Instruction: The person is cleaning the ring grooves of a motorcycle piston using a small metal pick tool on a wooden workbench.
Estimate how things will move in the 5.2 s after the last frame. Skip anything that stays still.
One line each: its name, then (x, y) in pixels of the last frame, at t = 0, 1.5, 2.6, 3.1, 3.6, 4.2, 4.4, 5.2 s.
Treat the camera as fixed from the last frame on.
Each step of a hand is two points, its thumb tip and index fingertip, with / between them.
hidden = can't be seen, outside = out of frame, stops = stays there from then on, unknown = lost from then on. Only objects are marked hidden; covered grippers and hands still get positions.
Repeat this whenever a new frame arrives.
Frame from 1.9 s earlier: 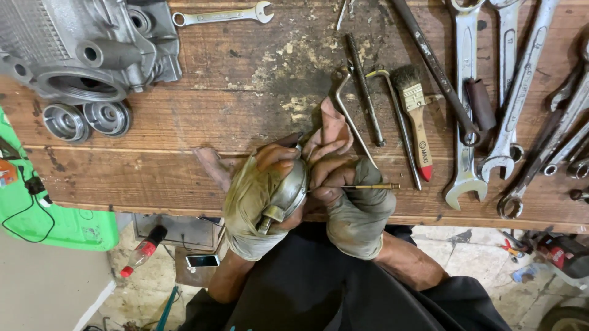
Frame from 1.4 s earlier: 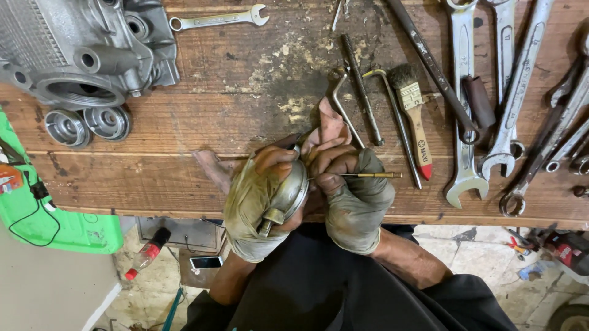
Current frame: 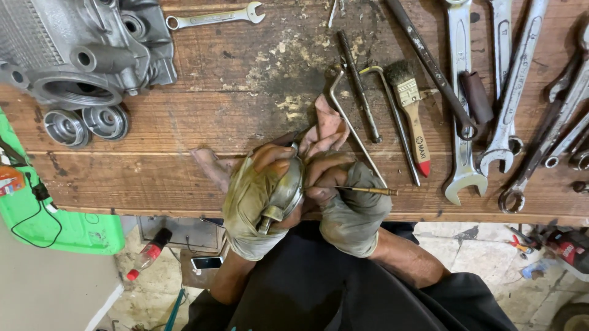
round silver metal engine part (piston-like cap): (286, 190) (295, 200) (304, 204) (305, 200) (296, 200) (287, 199) stops
thin brass-handled pick tool: (361, 189) (372, 177) (395, 211) (382, 236) (354, 214) (339, 205) (336, 202) (324, 192)
stained pink rag: (323, 134) (323, 134) (323, 134) (323, 134) (323, 134) (323, 134) (323, 134) (317, 148)
short dark brown stick: (283, 140) (283, 140) (283, 140) (261, 146) (251, 152) stops
left hand: (300, 182)/(298, 160) (305, 221)/(303, 178) (309, 198)/(313, 179) (318, 206)/(296, 182) (309, 229)/(294, 185) (318, 250)/(288, 190) (317, 237)/(287, 196) (322, 207)/(285, 184)
right hand: (306, 180)/(311, 193) (318, 177)/(327, 181) (343, 194)/(354, 201) (358, 258)/(365, 186) (322, 224)/(327, 187) (309, 214)/(307, 185) (321, 203)/(308, 187) (337, 206)/(334, 194)

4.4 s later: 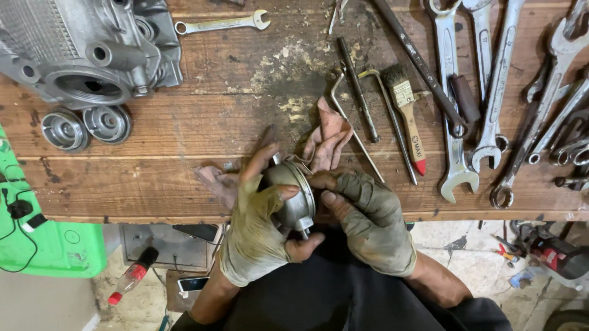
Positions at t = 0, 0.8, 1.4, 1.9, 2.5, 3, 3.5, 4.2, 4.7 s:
thin brass-handled pick tool: (340, 196) (327, 187) (328, 210) hidden hidden hidden (323, 199) hidden hidden
stained pink rag: (326, 140) (314, 147) (316, 155) (320, 153) stops
left hand: (321, 233)/(293, 190) (323, 206)/(290, 179) (325, 204)/(278, 159) (328, 206)/(284, 165) (333, 201)/(288, 163) (331, 205)/(285, 162) (335, 209)/(287, 165) (328, 208)/(288, 165) (316, 191)/(287, 164)
right hand: (326, 196)/(313, 182) (340, 201)/(338, 188) (341, 227)/(334, 211) (347, 222)/(359, 212) (340, 220)/(346, 207) (338, 220)/(342, 205) (344, 206)/(331, 195) (333, 209)/(330, 194) (326, 210)/(323, 201)

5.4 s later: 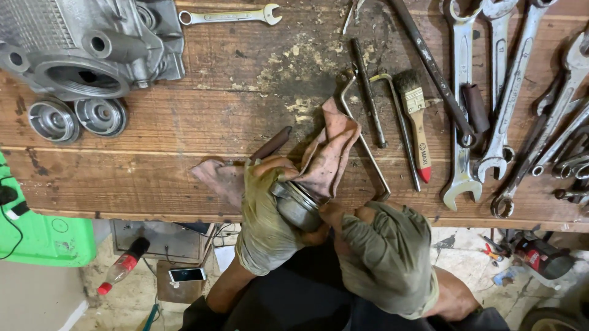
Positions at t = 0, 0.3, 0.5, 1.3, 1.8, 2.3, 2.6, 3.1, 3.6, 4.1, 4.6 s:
left hand: (328, 216)/(293, 174) (328, 218)/(293, 175) (328, 221)/(296, 177) (329, 214)/(293, 173) (326, 219)/(295, 178) (331, 231)/(296, 178) (335, 230)/(299, 180) (340, 225)/(301, 179) (336, 226)/(294, 175) (333, 229)/(291, 180) (330, 224)/(290, 176)
right hand: (335, 217)/(328, 207) (337, 215)/(328, 202) (338, 216)/(328, 204) (344, 223)/(332, 209) (345, 224)/(333, 209) (354, 230)/(339, 217) (358, 237)/(344, 221) (357, 241)/(346, 221) (355, 230)/(349, 220) (344, 232)/(340, 217) (348, 229)/(342, 217)

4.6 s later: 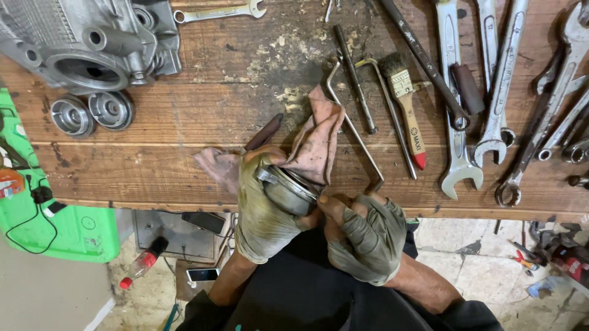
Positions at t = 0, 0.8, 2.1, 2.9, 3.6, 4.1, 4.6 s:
left hand: (320, 207)/(277, 158) (318, 197)/(281, 156) (296, 193)/(274, 160) (303, 205)/(265, 164) (324, 205)/(281, 162) stops
right hand: (333, 209)/(326, 196) (321, 219)/(321, 201) (311, 216)/(302, 199) (304, 202)/(295, 188) (317, 218)/(315, 203) (322, 220)/(318, 202) (327, 219)/(324, 204)

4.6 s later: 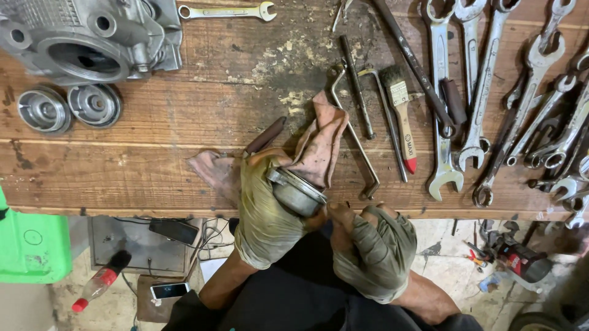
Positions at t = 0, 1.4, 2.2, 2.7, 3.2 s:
left hand: (325, 205)/(285, 160) (331, 211)/(286, 160) (324, 208)/(287, 162) (331, 216)/(290, 164) (332, 214)/(292, 165)
right hand: (338, 217)/(335, 203) (346, 209)/(339, 201) (350, 221)/(344, 204) (354, 214)/(342, 202) (357, 215)/(344, 203)

